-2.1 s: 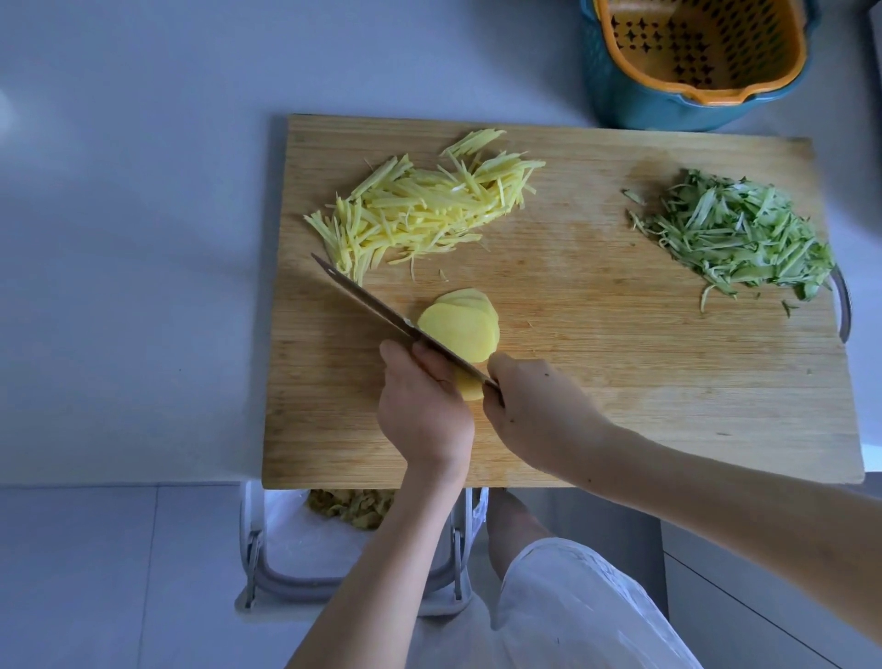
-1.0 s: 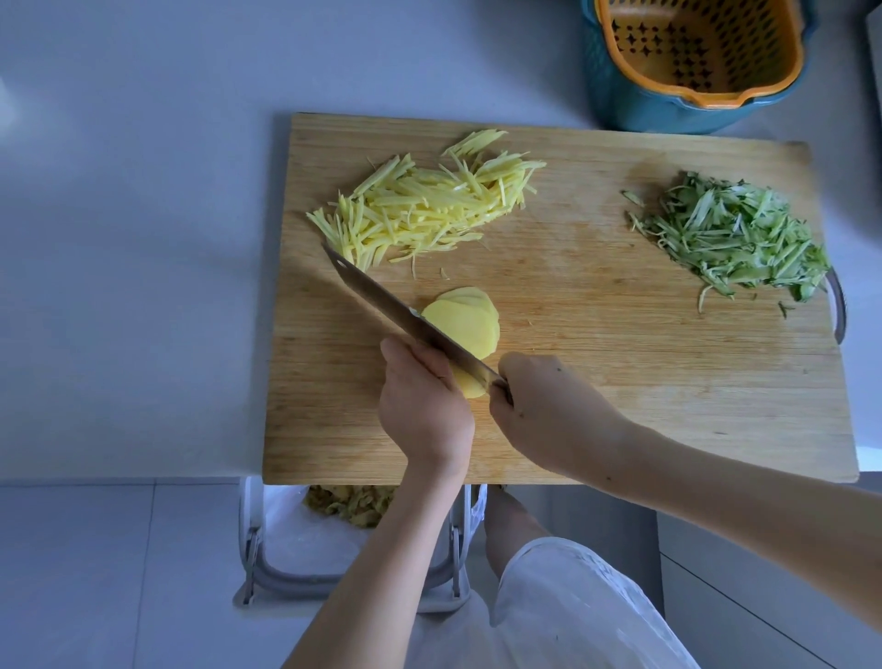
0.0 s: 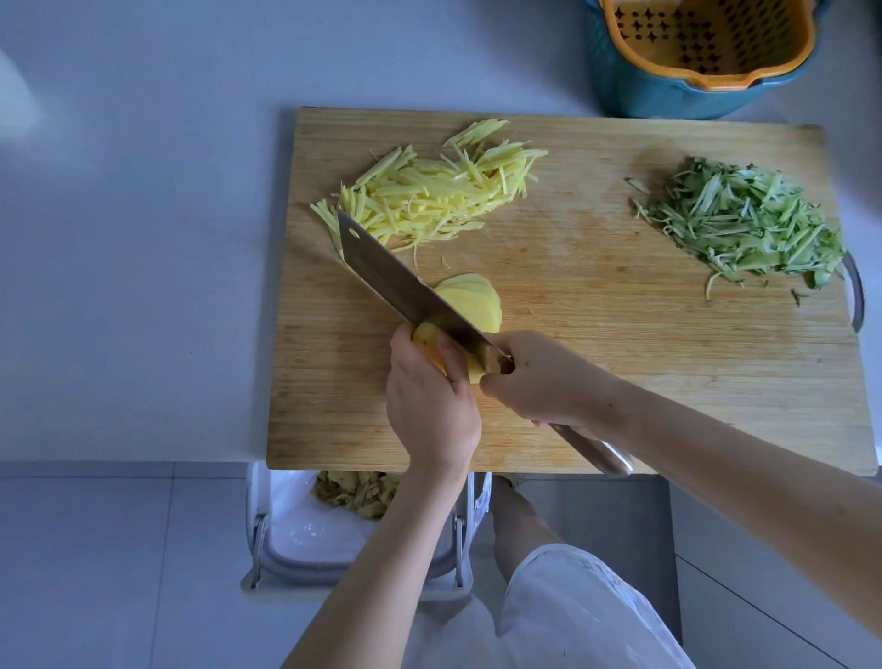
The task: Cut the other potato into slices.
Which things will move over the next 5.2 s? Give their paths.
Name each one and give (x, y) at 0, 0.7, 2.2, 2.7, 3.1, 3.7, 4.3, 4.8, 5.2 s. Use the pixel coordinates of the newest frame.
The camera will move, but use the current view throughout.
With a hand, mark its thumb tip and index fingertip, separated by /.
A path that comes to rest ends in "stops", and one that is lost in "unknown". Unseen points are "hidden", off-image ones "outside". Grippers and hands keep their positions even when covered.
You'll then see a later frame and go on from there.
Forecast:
kitchen cleaver with wooden handle: (430, 306) (444, 327) (409, 322) (415, 323) (424, 307) (438, 332) (421, 324) (416, 326) (425, 319)
left hand: (440, 332)/(415, 322) (425, 338)/(421, 346) (424, 339)/(417, 354) (423, 340)/(420, 344) (413, 337)/(416, 347) (417, 338)/(415, 355) (413, 342)/(417, 354) stops
right hand: (489, 374)/(453, 358) (524, 385)/(564, 429) (465, 388)/(426, 335) (466, 390)/(441, 333) (485, 367)/(528, 415) (503, 386)/(539, 434) (486, 373)/(512, 411) (467, 382)/(446, 330) (497, 387)/(532, 427)

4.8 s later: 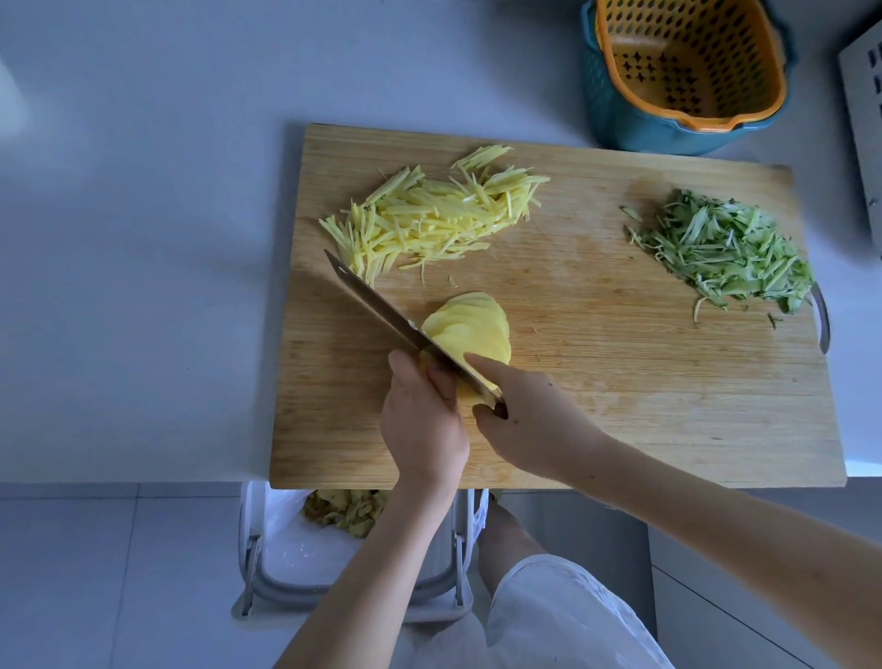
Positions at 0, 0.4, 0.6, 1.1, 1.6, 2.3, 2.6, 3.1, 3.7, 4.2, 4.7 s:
kitchen cleaver with wooden handle: (427, 343) (447, 339) (449, 347) (449, 345) (432, 340) (421, 345) (427, 357) (427, 337) (447, 342) (452, 353) (446, 344)
right hand: (479, 400)/(456, 348) (517, 406)/(555, 445) (519, 411)/(553, 454) (519, 407)/(546, 445) (500, 395)/(524, 425) (468, 410)/(474, 397) (471, 437)/(433, 372) (473, 377)/(498, 415) (510, 400)/(545, 444) (515, 414)/(549, 455) (510, 403)/(539, 442)

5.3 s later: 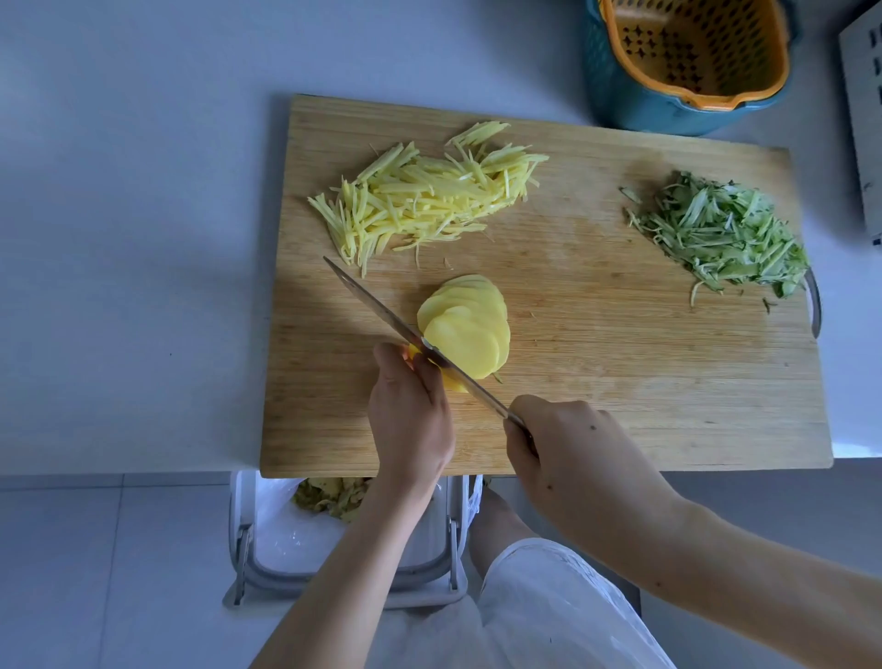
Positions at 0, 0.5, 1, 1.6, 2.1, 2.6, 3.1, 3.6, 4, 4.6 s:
kitchen cleaver with wooden handle: (436, 356) (442, 353) (407, 333) (424, 314) (441, 329) (443, 335) (443, 331) (427, 319) (417, 311) (468, 305)
peeled yellow potato: (460, 334) (461, 334) (460, 331) (464, 329) (465, 334) (465, 335) (466, 336) (467, 332) (468, 329) (454, 354)
right hand: (503, 410)/(531, 447) (513, 414)/(542, 449) (472, 383)/(490, 404) (482, 369)/(504, 405) (509, 395)/(539, 432) (509, 398)/(537, 436) (504, 394)/(532, 430) (481, 384)/(501, 416) (459, 377)/(473, 395) (507, 366)/(526, 394)

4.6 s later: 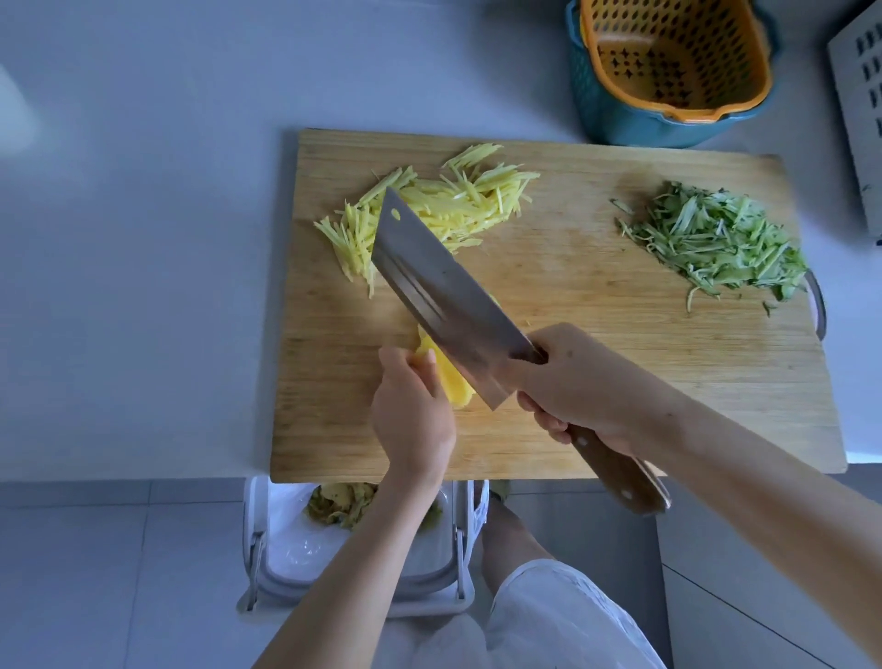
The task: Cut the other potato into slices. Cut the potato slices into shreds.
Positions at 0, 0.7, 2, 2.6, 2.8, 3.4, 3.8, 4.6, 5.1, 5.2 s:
kitchen cleaver with wooden handle: (458, 312) (547, 341) (513, 338) (486, 330) (490, 339) (481, 334) (486, 345) (481, 344) (486, 342) (476, 336)
peeled yellow potato: (452, 361) (469, 342) (464, 361) stops
left hand: (419, 349)/(413, 364) (495, 323)/(461, 297) (460, 336)/(455, 328) (468, 324)/(451, 317) (467, 324)/(446, 313) (459, 324)/(443, 315) (452, 321)/(443, 302) (445, 320)/(434, 299) (440, 322)/(437, 328) (442, 320)/(437, 325)
right hand: (496, 368)/(513, 394) (600, 388)/(610, 421) (576, 374)/(612, 410) (558, 365)/(571, 398) (567, 376)/(579, 406) (563, 380)/(586, 408) (566, 390)/(582, 413) (559, 393)/(583, 419) (557, 388)/(584, 420) (552, 390)/(576, 420)

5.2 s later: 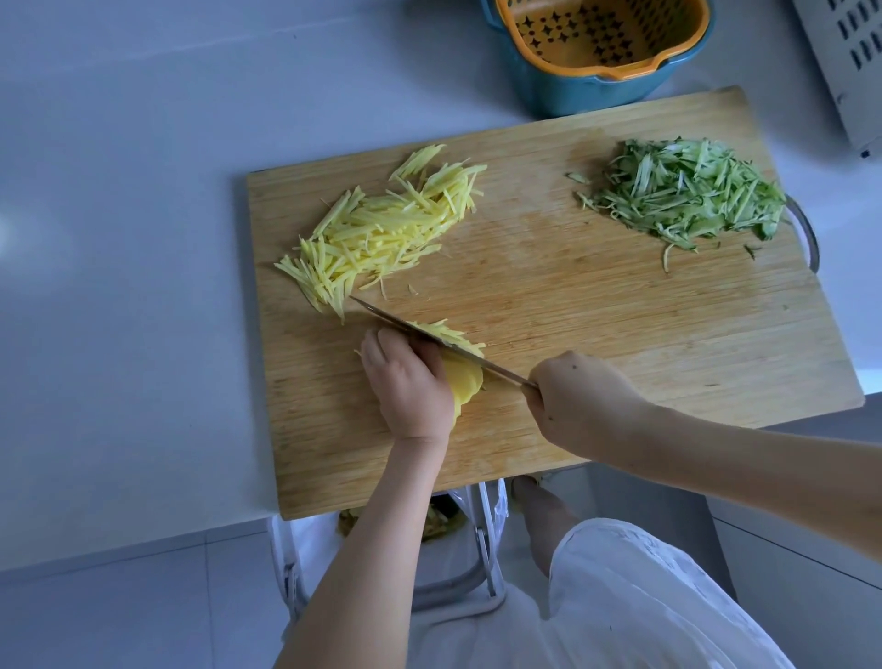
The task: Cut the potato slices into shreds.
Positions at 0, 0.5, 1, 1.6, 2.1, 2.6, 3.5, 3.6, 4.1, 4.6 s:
kitchen cleaver with wooden handle: (446, 345) (447, 340) (452, 342) (430, 340) (436, 349) (421, 341) (440, 356) (429, 349) (411, 342) (429, 347)
left hand: (412, 335)/(411, 339) (399, 352)/(394, 357) (408, 351)/(404, 354) (423, 351)/(406, 357) (420, 350)/(405, 352) (417, 348)/(407, 355) (408, 350)/(401, 355) (411, 348)/(403, 357) (405, 351)/(403, 362) (400, 351)/(401, 359)
right hand: (532, 383)/(558, 410) (528, 376)/(553, 408) (536, 381)/(573, 415) (515, 375)/(533, 403) (529, 384)/(549, 416) (503, 374)/(523, 403) (527, 393)/(558, 428) (511, 383)/(531, 413) (493, 379)/(511, 410) (509, 383)/(533, 419)

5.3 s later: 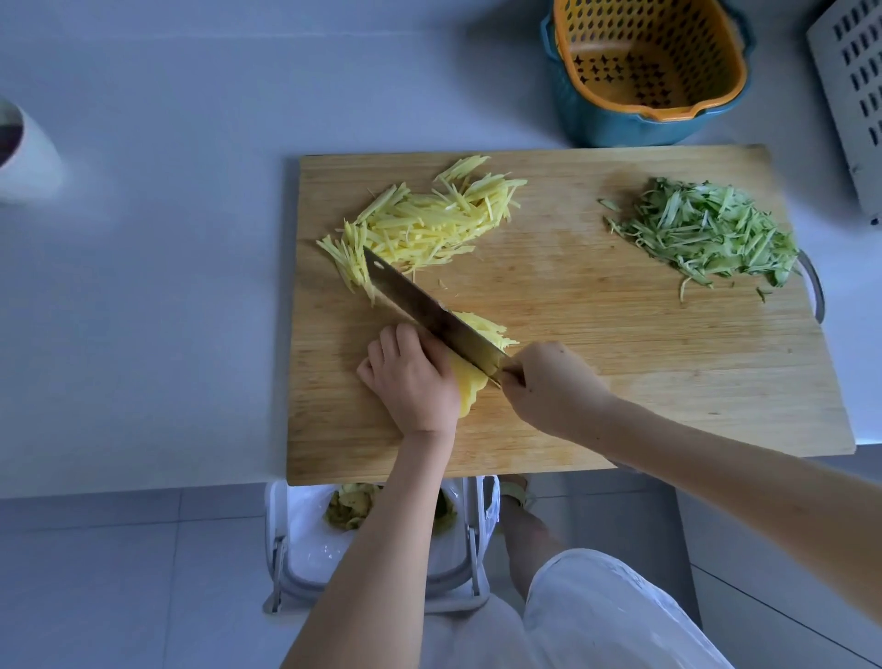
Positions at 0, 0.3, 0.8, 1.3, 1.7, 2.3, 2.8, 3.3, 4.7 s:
kitchen cleaver with wooden handle: (441, 321) (467, 338) (463, 350) (442, 331) (433, 337) (452, 355) (431, 340) (431, 330) (425, 340)
left hand: (419, 340)/(419, 350) (417, 347)/(416, 355) (431, 346)/(426, 350) (429, 346)/(426, 355) (423, 346)/(423, 356) (414, 350)/(420, 355) (416, 352)/(420, 356) (412, 343)/(419, 351) (415, 358)/(417, 362)
right hand: (510, 367)/(529, 399) (539, 393)/(567, 429) (533, 400)/(552, 430) (515, 376)/(529, 409) (503, 384)/(518, 415) (526, 403)/(547, 440) (504, 386)/(525, 419) (500, 381)/(518, 412) (503, 393)/(514, 421)

